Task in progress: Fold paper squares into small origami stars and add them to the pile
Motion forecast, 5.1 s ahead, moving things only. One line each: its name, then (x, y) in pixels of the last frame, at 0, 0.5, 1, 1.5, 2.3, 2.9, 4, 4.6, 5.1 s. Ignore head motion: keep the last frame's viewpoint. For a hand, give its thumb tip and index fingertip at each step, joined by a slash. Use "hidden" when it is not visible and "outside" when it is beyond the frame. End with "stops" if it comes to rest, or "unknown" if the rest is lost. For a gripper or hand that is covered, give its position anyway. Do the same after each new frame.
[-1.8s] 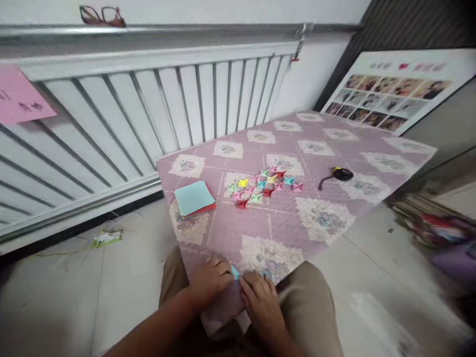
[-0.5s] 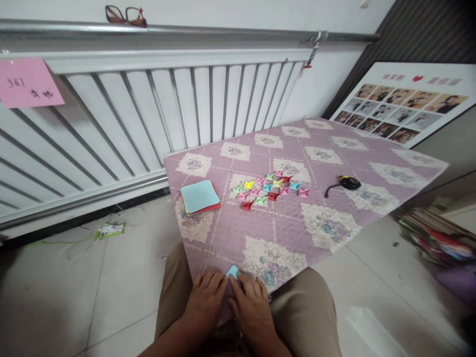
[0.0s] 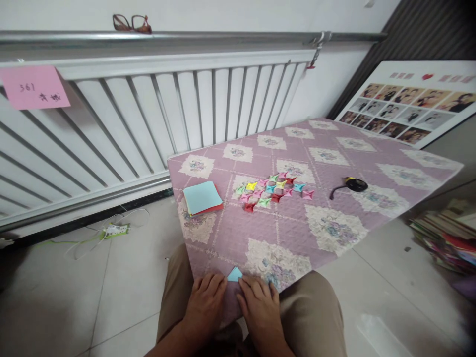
light blue origami star: (235, 275) (233, 274) (234, 269) (234, 268) (234, 269) (239, 276) (238, 299) (247, 297) (249, 301)
left hand: (218, 295)/(227, 280) (222, 283)/(228, 273) (229, 269)/(232, 267) (229, 267)/(233, 266) (229, 269)/(233, 268) (229, 289)/(239, 271) (230, 309)/(232, 316) (244, 303)/(240, 306) (247, 308)/(242, 309)
right hand: (242, 290)/(237, 279) (240, 276)/(235, 272) (239, 273)/(237, 276) (238, 271)/(241, 278) (239, 270)/(237, 276) (242, 274)/(239, 272) (243, 312)/(236, 310) (247, 307)/(242, 315) (251, 303)/(256, 298)

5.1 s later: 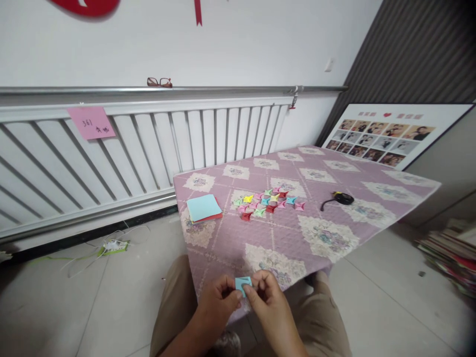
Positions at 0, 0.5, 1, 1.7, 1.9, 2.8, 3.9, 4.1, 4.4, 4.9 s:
light blue origami star: (243, 286) (241, 288) (239, 286) (233, 276) (235, 279) (237, 282) stops
left hand: (242, 293)/(237, 296) (239, 294)/(240, 302) (237, 293)/(237, 299) (232, 283)/(231, 292) unknown
right hand: (244, 283)/(250, 283) (245, 281)/(245, 285) (242, 273)/(246, 289) (237, 274)/(240, 290) (238, 277)/(243, 291) (243, 281)/(241, 281) (242, 280)/(240, 282) (241, 278)/(239, 280) (239, 279)/(238, 281) (241, 278)/(243, 287)

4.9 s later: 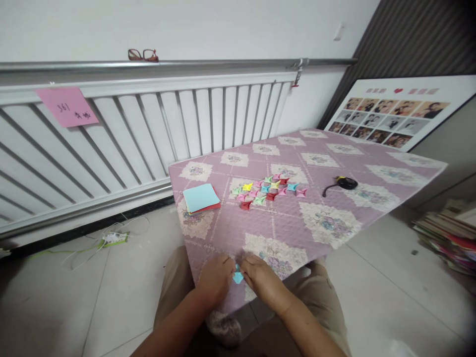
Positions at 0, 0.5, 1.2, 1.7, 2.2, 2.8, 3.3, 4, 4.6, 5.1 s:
left hand: (231, 270)/(233, 275) (231, 277)/(228, 280) (229, 282)/(234, 278) (233, 292)/(237, 279) (231, 296)/(232, 277) (231, 271)/(228, 273) (230, 273)/(231, 267) (232, 275)/(231, 279) (231, 284)/(233, 284) (232, 285)/(236, 284)
right hand: (241, 269)/(243, 277) (241, 276)/(244, 282) (244, 282)/(239, 278) (248, 291)/(236, 275) (242, 302)/(238, 280) (242, 274)/(241, 277) (242, 272)/(243, 271) (246, 275)/(241, 278) (242, 285)/(237, 284) (243, 286)/(235, 283)

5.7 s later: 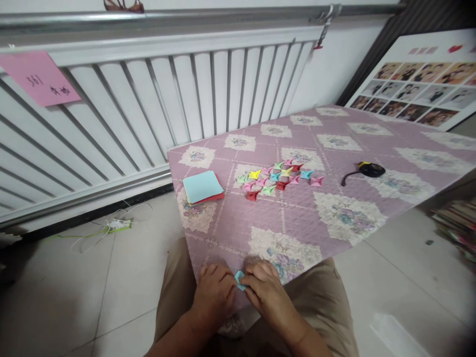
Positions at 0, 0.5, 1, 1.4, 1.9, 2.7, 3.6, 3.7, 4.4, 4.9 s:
left hand: (233, 282)/(236, 285) (233, 279)/(234, 286) (233, 276)/(232, 284) (234, 274)/(231, 279) (236, 275)/(230, 277) (236, 286)/(242, 274) (234, 301)/(240, 278) (233, 301)/(237, 279) (229, 301)/(235, 279) (225, 299)/(235, 280)
right hand: (247, 286)/(240, 283) (243, 279)/(244, 284) (246, 275)/(249, 282) (247, 272)/(251, 282) (245, 273)/(250, 280) (247, 272)/(250, 282) (245, 294)/(240, 278) (243, 297)/(241, 278) (248, 301)/(243, 280) (250, 286)/(246, 278)

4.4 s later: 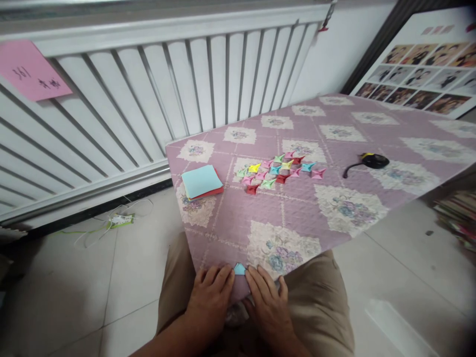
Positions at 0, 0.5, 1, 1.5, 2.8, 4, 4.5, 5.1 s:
light blue origami star: (239, 270) (239, 279) (240, 281) (241, 281) (238, 274) (238, 268) (266, 248) (305, 209)
left hand: (228, 295)/(234, 274) (225, 293)/(235, 275) (233, 271)/(237, 267) (234, 269)/(237, 269) (224, 269)/(230, 270) (228, 265)/(234, 268) (248, 245)/(251, 249) (286, 213)/(285, 215)
right hand: (247, 294)/(243, 275) (249, 281)/(245, 273) (250, 283)/(248, 285) (248, 273)/(247, 278) (253, 267)/(253, 271) (248, 266)/(238, 257) (296, 244)/(290, 241) (321, 213)/(321, 207)

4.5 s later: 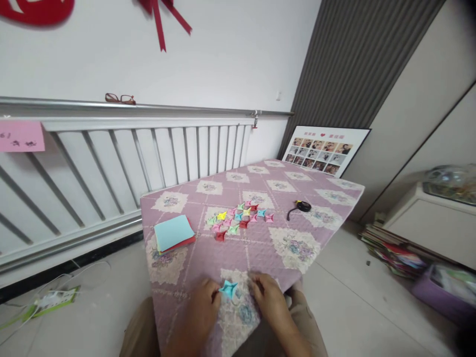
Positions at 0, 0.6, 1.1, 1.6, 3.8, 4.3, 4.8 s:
light blue origami star: (229, 290) (259, 247) (270, 225) (270, 223) (260, 221) stops
left hand: (216, 293)/(219, 298) (247, 253)/(248, 256) (260, 231)/(260, 233) (260, 229)/(260, 231) (180, 241)/(181, 232) (172, 234)/(176, 228) (173, 242)/(179, 231)
right hand: (256, 283)/(252, 281) (273, 250)/(272, 245) (274, 251)/(273, 245) (276, 252)/(274, 246) unknown

